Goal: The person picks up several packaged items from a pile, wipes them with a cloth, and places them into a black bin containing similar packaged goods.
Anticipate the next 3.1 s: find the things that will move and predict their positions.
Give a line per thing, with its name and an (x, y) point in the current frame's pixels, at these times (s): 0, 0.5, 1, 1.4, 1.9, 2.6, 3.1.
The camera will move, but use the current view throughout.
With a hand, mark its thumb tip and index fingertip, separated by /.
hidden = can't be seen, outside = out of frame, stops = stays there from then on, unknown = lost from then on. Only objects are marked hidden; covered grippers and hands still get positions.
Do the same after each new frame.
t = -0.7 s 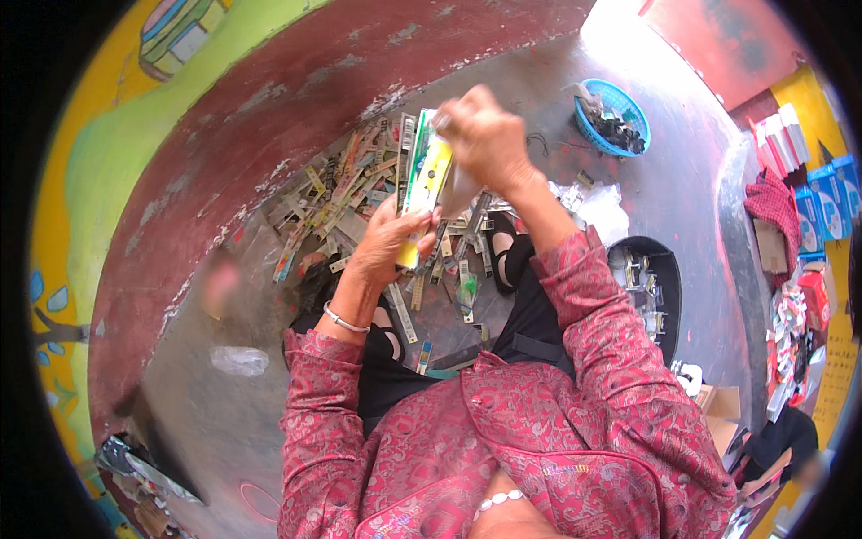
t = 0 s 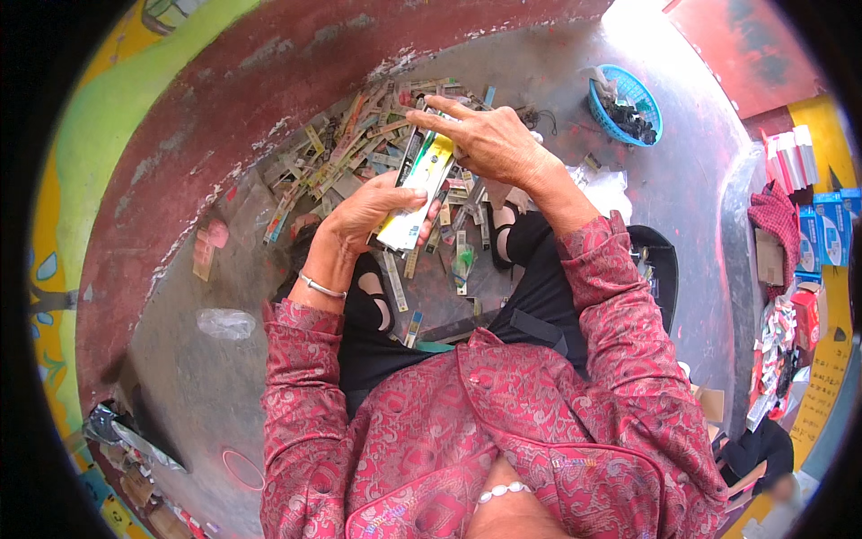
bundle of slim packaged items: (419, 186) (404, 128) (382, 130) (367, 136) (402, 143) (416, 164) (393, 142)
white wiping cloth: (476, 184) (480, 205) (449, 242) (480, 224) (405, 156) (451, 114) (520, 110)
left hand: (427, 193)/(441, 185) (348, 135)/(427, 182) (414, 164)/(429, 144) (401, 139)/(414, 140) (437, 183)/(436, 168) (441, 196)/(442, 185) (403, 185)/(426, 170)
right hand: (457, 142)/(417, 113) (441, 159)/(440, 142) (400, 199)/(393, 177) (434, 168)/(434, 158) (400, 123)/(405, 111) (392, 136)/(395, 116) (521, 54)/(509, 69)

